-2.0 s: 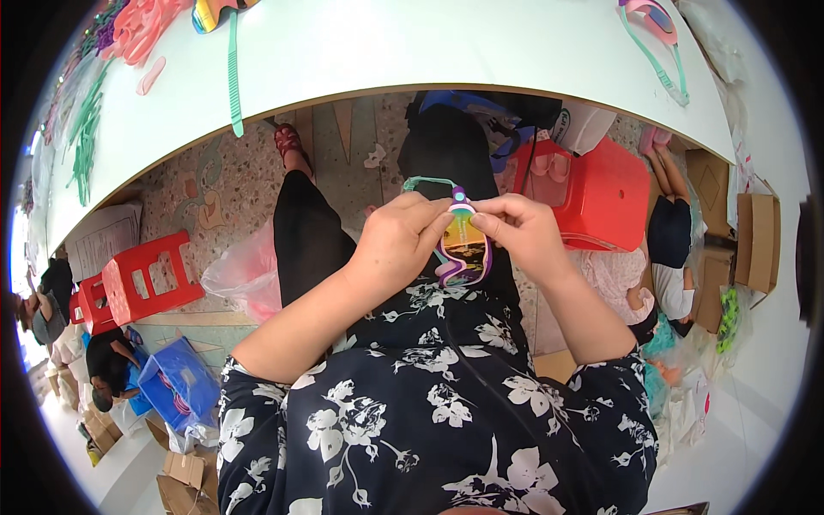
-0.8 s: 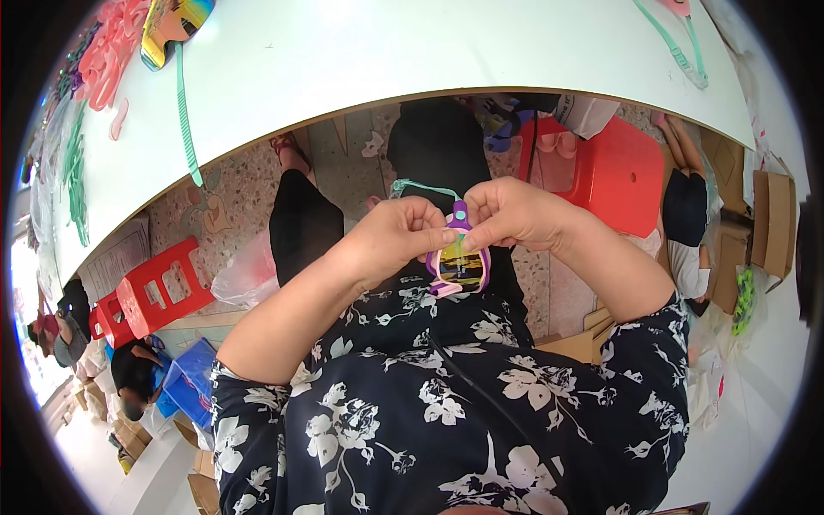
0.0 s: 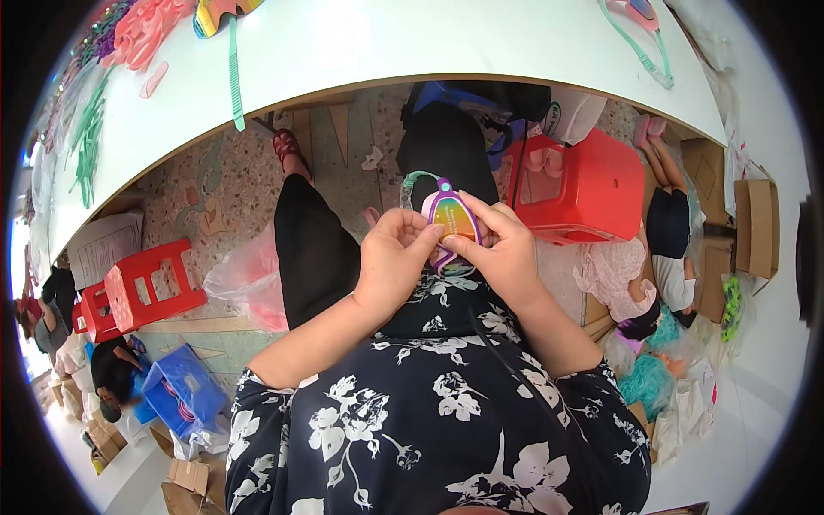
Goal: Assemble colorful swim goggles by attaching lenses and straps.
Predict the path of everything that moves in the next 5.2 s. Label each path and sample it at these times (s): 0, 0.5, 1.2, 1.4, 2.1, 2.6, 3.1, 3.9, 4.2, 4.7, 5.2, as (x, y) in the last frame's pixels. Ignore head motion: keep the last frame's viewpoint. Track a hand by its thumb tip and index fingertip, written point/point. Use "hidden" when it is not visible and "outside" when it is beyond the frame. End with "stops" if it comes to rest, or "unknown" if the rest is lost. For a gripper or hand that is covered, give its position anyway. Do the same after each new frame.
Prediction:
purple goggles with green strap: (451, 225) (430, 259) (412, 244) (421, 253) (422, 253) (426, 247) (429, 248) (421, 262) (420, 259) (430, 254) (432, 249)
left hand: (437, 229)/(428, 228) (425, 265)/(425, 203) (403, 260)/(391, 217) (410, 269)/(401, 220) (401, 285)/(393, 262) (424, 262)/(410, 228) (420, 238)/(412, 226) (416, 287)/(404, 239) (413, 275)/(402, 235) (423, 263)/(414, 229) (425, 284)/(412, 220)
right hand: (450, 244)/(461, 198) (429, 255)/(412, 223) (434, 268)/(435, 225) (433, 281)/(430, 223) (434, 274)/(431, 235) (432, 268)/(430, 227) (430, 262)/(428, 227) (443, 283)/(432, 238) (429, 276)/(431, 233) (433, 263)/(439, 227) (445, 262)/(446, 220)

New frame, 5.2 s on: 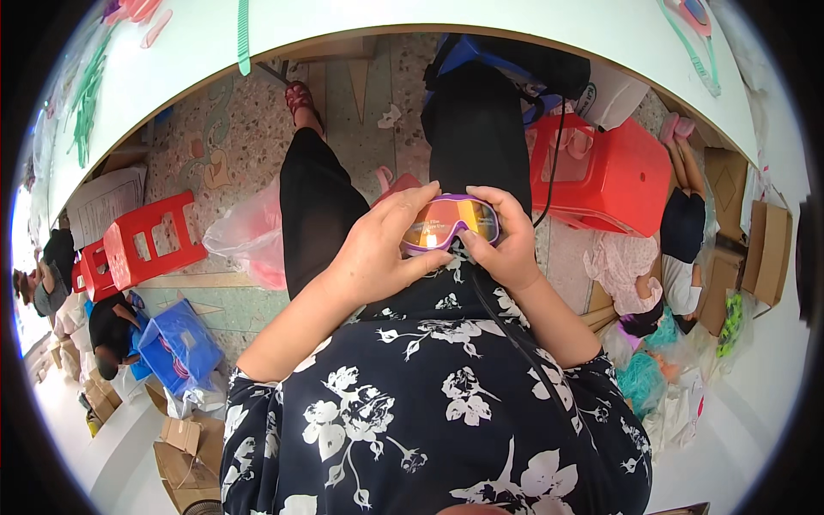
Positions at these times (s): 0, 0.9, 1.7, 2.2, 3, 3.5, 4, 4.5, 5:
purple goggles with green strap: (453, 220) (465, 235) (708, 49) (677, 11) (688, 5) stops
rainbow mirrored lens: hidden outside outside outside outside outside outside hidden (338, 189)
pink silicone goggle gasket: hidden hidden hidden hidden outside outside outside (111, 91) (292, 150)
left hand: (443, 259)/(437, 188) (418, 269)/(436, 189) (427, 193)/(424, 139) (428, 191)/(424, 154) (376, 190)/(350, 202) (139, 46)/(136, 34) (131, 8)/(131, 9) (83, 95)/(94, 87) (244, 146)/(264, 134)
right hand: (465, 236)/(472, 190) (419, 173)/(390, 155) (734, 77)/(730, 71) (701, 35)/(704, 40) outside outside outside unknown

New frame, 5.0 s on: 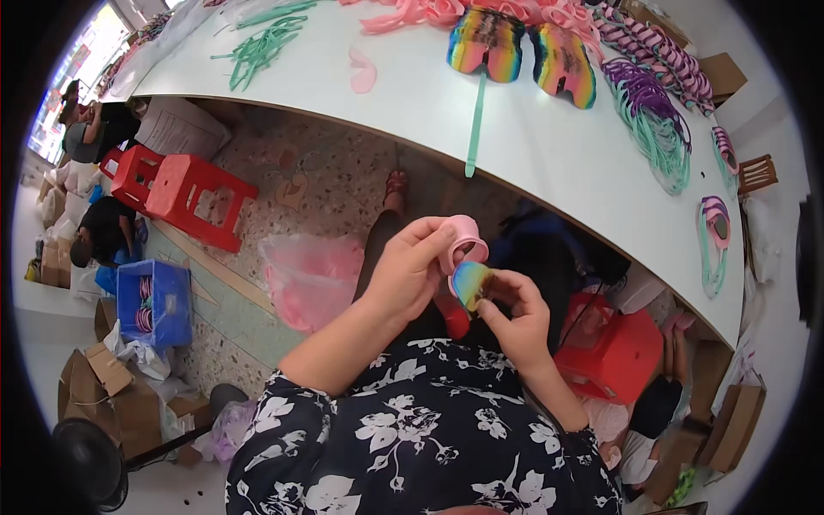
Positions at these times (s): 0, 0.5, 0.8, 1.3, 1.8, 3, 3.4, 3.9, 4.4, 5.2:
rainbow mirrored lens: (474, 285) (477, 280) (483, 279) (486, 281) (487, 287) (473, 303) (467, 307) stops
pink silicone goggle gasket: (461, 242) (460, 251) (472, 256) (465, 261) (470, 272) (458, 291) (452, 297) (456, 312) (452, 300) (452, 307)
left hand: (442, 220)/(454, 221) (446, 234)/(460, 236) (450, 242)/(462, 243) (455, 246)/(465, 245) (464, 263)/(477, 260) (466, 332)/(482, 275) (461, 337)/(481, 285) (457, 341)/(472, 288) (462, 332)/(473, 280) (455, 339)/(472, 288)
right hand: (478, 301)/(491, 273) (485, 301)/(502, 275) (495, 297)/(516, 275) (493, 301)/(513, 276) (491, 309)/(512, 282) (480, 322)/(496, 299) (477, 324)/(491, 299) (490, 325)/(495, 294) (467, 341)/(492, 297) (484, 325)/(499, 290)

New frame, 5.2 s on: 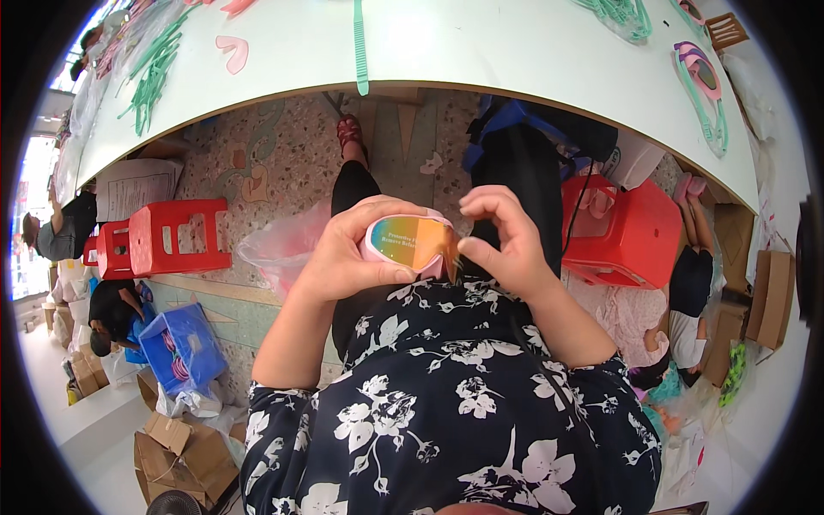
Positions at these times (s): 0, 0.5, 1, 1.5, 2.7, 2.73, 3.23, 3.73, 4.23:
rainbow mirrored lens: (418, 243) (428, 249) (418, 239) (414, 236) (443, 247) (443, 248) (439, 252) (438, 251) (447, 248)
pink silicone goggle gasket: (409, 245) (420, 251) (411, 246) (410, 245) (439, 256) (439, 256) (434, 258) (435, 261) (445, 261)
left hand: (418, 283)/(420, 217) (422, 289)/(428, 222) (419, 271)/(420, 210) (416, 273)/(418, 212) (431, 271)/(419, 225) (429, 270)/(417, 224) (425, 269)/(414, 224) (418, 259)/(410, 226) (424, 262)/(417, 231)
right hand: (455, 253)/(459, 208) (465, 237)/(456, 232) (445, 279)/(447, 227) (442, 281)/(448, 231) (485, 216)/(448, 220) (488, 217)/(451, 221) (468, 232)/(450, 227) (488, 249)/(464, 238) (480, 228)/(457, 224)

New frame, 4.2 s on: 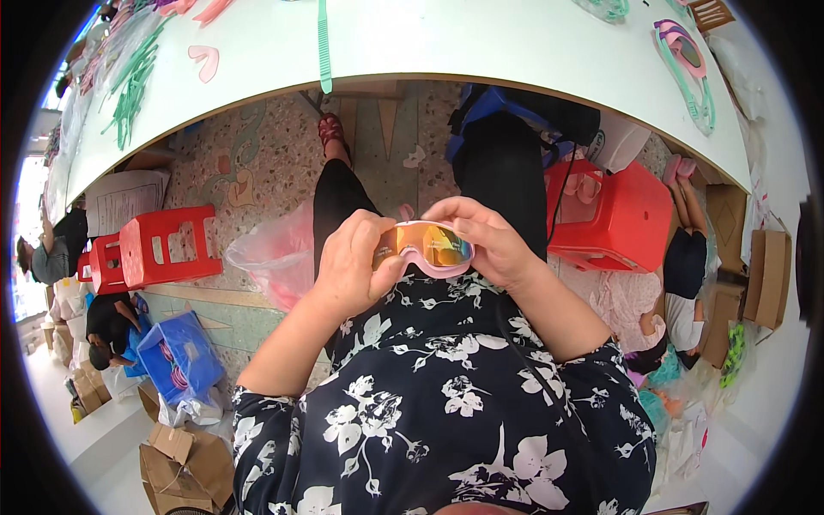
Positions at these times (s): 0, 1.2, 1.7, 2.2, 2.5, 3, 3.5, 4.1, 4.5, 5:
rainbow mirrored lens: (422, 242) (423, 224) (421, 200) (421, 190) (440, 207) (447, 211) (452, 215) (452, 217) (453, 216) (460, 218)
pink silicone goggle gasket: (421, 255) (423, 238) (422, 215) (422, 204) (441, 220) (448, 227) (454, 231) (454, 233) (454, 232) (461, 233)
left hand: (401, 258)/(391, 227) (405, 244)/(382, 213) (414, 230)/(383, 199) (424, 218)/(388, 186) (433, 230)/(409, 194) (442, 243)/(413, 204) (459, 253)/(418, 204) unknown
right hand: (455, 220)/(432, 216) (481, 222)/(460, 208) (467, 233)/(460, 186) (470, 234)/(460, 196) (486, 215)/(469, 213) (459, 229)/(452, 205) (446, 238)/(449, 210) stops

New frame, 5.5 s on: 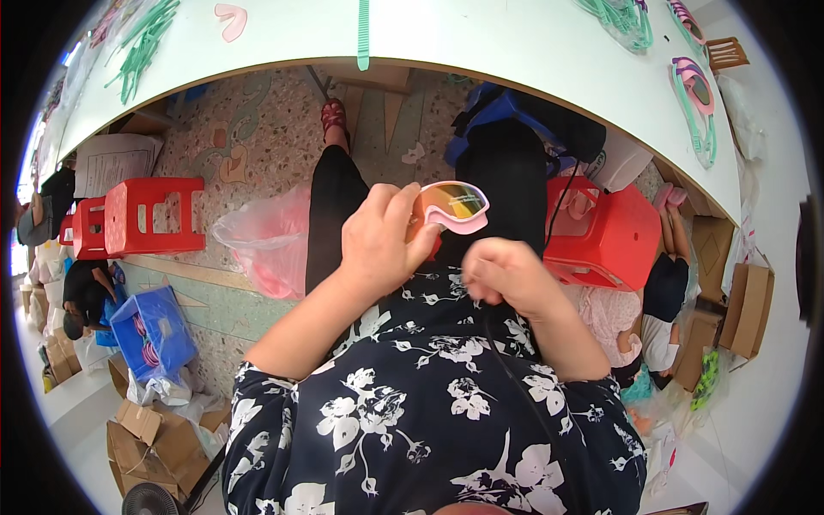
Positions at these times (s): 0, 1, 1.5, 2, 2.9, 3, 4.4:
rainbow mirrored lens: (445, 203) (461, 243) (457, 242) (456, 241) (455, 239) (454, 239) (443, 188)
pink silicone goggle gasket: (445, 218) (456, 253) (451, 252) (449, 251) (449, 246) (448, 246) (425, 197)
left hand: (436, 228)/(421, 190) (453, 268)/(444, 223) (451, 275)/(439, 224) (448, 274)/(437, 223) (440, 223)/(439, 211) (438, 219)/(437, 210) (448, 211)/(447, 194)
right hand: (471, 259)/(472, 260) (463, 262)/(461, 225) (454, 254)/(456, 224) (457, 253)/(455, 223) (453, 251)/(459, 215) (453, 251)/(460, 214) (439, 207)/(444, 166)

